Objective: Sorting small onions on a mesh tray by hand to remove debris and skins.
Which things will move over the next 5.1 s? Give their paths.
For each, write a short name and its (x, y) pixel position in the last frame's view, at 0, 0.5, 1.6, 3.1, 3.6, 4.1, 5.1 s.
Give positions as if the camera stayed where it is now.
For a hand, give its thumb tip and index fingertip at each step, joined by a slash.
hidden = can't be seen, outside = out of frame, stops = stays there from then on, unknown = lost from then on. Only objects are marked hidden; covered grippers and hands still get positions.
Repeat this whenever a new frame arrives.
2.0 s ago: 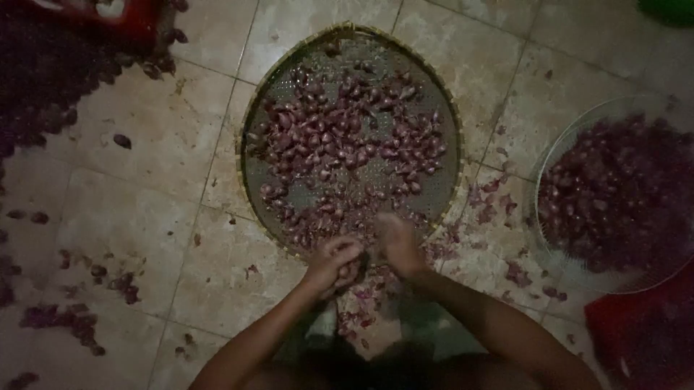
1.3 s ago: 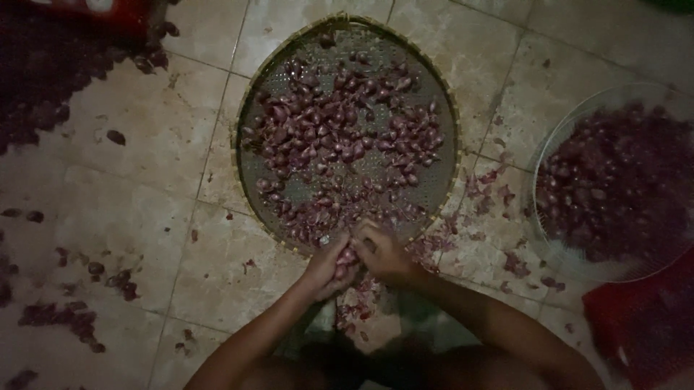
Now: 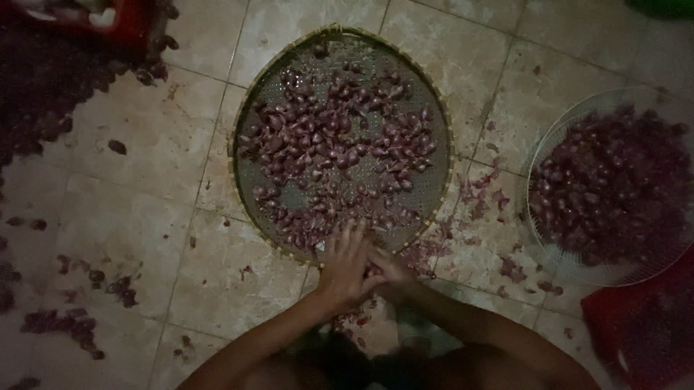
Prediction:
handful of small red onions: (369, 271) (360, 261) (418, 234) (410, 144) (354, 259) (336, 250) (356, 227)
left hand: (389, 277)/(367, 243) (362, 261)/(365, 238) (350, 164)/(355, 154) (347, 165)/(347, 159) (354, 241)/(356, 250) (343, 242)/(345, 240) (362, 205)/(368, 205)
right hand: (355, 241)/(357, 259) (365, 250)/(363, 241) (414, 219)/(412, 218) (399, 135)/(397, 129) (360, 245)/(355, 237) (397, 195)/(400, 191) (391, 215)/(391, 201)

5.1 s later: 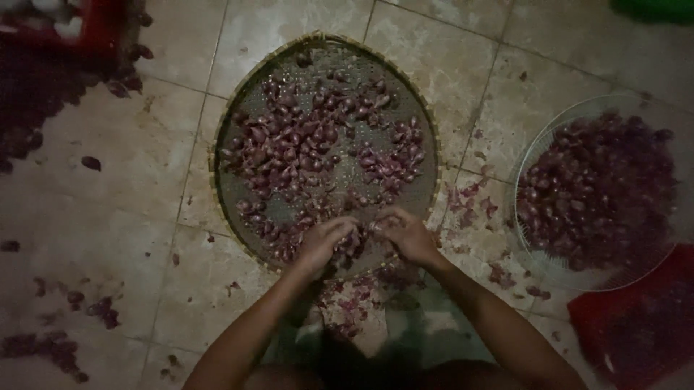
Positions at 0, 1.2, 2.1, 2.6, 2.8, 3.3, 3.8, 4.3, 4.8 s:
handful of small red onions: (345, 245) (348, 259) (332, 257) (373, 275) (376, 270) (557, 216) hidden hidden hidden
handful of small red onions: hidden hidden hidden hidden hidden hidden (355, 163) (332, 203) (345, 234)
left hand: (350, 223)/(356, 221) (350, 244)/(355, 236) (334, 230)/(337, 236) (381, 272)/(375, 273) (380, 272)/(376, 275) (355, 265)/(350, 260) (351, 175)/(365, 155) (339, 205)/(335, 188) (350, 232)/(348, 218)
right hand: (379, 231)/(379, 217) (381, 232)/(376, 242) (377, 254)/(368, 242) (382, 236)/(355, 253) (373, 250)/(362, 246) (557, 201)/(555, 198) (563, 170)/(581, 155) (380, 168)/(385, 167) (372, 211)/(369, 214)

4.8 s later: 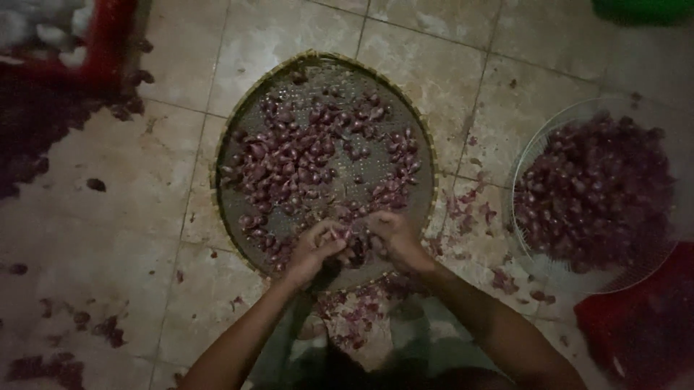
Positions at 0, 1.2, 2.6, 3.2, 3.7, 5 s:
handful of small red onions: (343, 245) (349, 276) (357, 271) (342, 222) (345, 246) (342, 280)
left hand: (347, 242)/(345, 229) (363, 279)/(350, 272) (364, 262)/(361, 255) (351, 219)/(357, 211) (361, 239)/(357, 233) (350, 267)/(347, 259)
right hand: (368, 221)/(366, 223) (352, 263)/(352, 262) (368, 255)/(360, 255) (385, 210)/(376, 198) (382, 230)/(382, 230) (381, 247)/(373, 233)

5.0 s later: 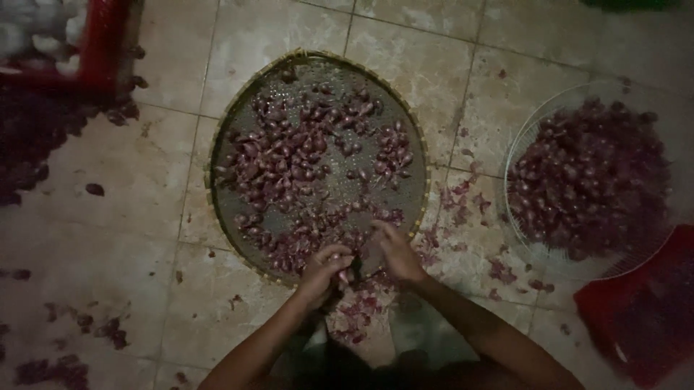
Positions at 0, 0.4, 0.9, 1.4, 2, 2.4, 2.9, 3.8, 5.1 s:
handful of small red onions: (340, 273) (341, 276) (336, 278) (328, 278) (326, 281) (329, 282) (345, 281) (335, 273) (343, 287)
left hand: (348, 260)/(345, 253) (348, 261)/(343, 256) (343, 262)/(338, 258) (332, 261)/(332, 259) (330, 271)/(335, 265) (335, 271)/(339, 268) (341, 263)/(350, 259) (331, 251)/(336, 242) (348, 272)/(348, 260)
right hand: (378, 238)/(370, 225) (357, 267)/(346, 258) (376, 276)/(369, 272) (363, 183)/(365, 174) (418, 189)/(406, 175) (376, 187)/(381, 183) (354, 263)/(348, 264) (365, 260)/(364, 252) (349, 268)/(360, 273)

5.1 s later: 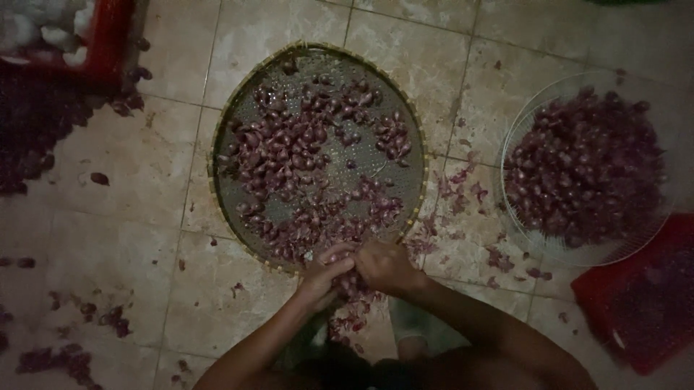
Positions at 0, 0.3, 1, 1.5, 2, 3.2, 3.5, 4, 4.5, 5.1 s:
handful of small red onions: (346, 275) (340, 269) (391, 271) (568, 194) hidden hidden hidden hidden hidden hidden
handful of small red onions: hidden hidden hidden hidden (380, 145) (368, 226) (370, 227) (397, 245) (392, 233) (416, 250)
left hand: (351, 260)/(351, 249) (347, 257)/(343, 243) (405, 299)/(401, 250) (345, 168)/(352, 155) (385, 152)/(390, 139) (368, 211)/(372, 198) (369, 208)/(376, 211) (403, 226)/(401, 221) (384, 210)/(390, 221) (421, 238)/(412, 211)
right hand: (352, 255)/(362, 260) (383, 273)/(378, 267) (391, 240)/(369, 240) (606, 194)/(596, 190) (611, 195)/(595, 185) (405, 205)/(401, 198) (405, 208)/(399, 195) (417, 214)/(411, 224) (447, 222)/(454, 207) (417, 217)/(410, 211)

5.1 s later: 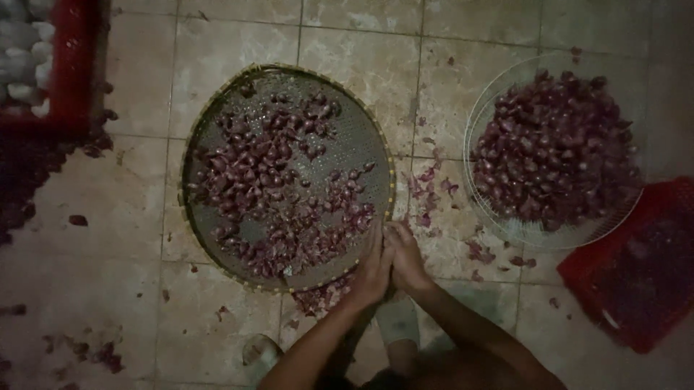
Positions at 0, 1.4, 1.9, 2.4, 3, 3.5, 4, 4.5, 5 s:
handful of small red onions: (388, 258) (384, 256) (378, 251) (382, 248) (421, 255) (584, 187) hidden hidden hidden
handful of small red onions: hidden hidden hidden hidden hidden hidden (294, 238) (294, 258) (328, 253)
left hand: (390, 246)/(380, 220) (386, 251)/(388, 244) (372, 245)/(375, 225) (371, 236)/(372, 224) (443, 266)/(417, 218) (334, 209)/(332, 202) (301, 237)/(305, 228) (302, 253)/(298, 244) (342, 248)/(335, 243)
right hand: (386, 225)/(382, 220) (384, 236)/(392, 239) (391, 230)/(397, 232) (388, 229)/(382, 227) (420, 229)/(411, 227) (618, 185)/(613, 167) (358, 214)/(352, 205) (363, 212)/(361, 208) (341, 218)/(344, 219)

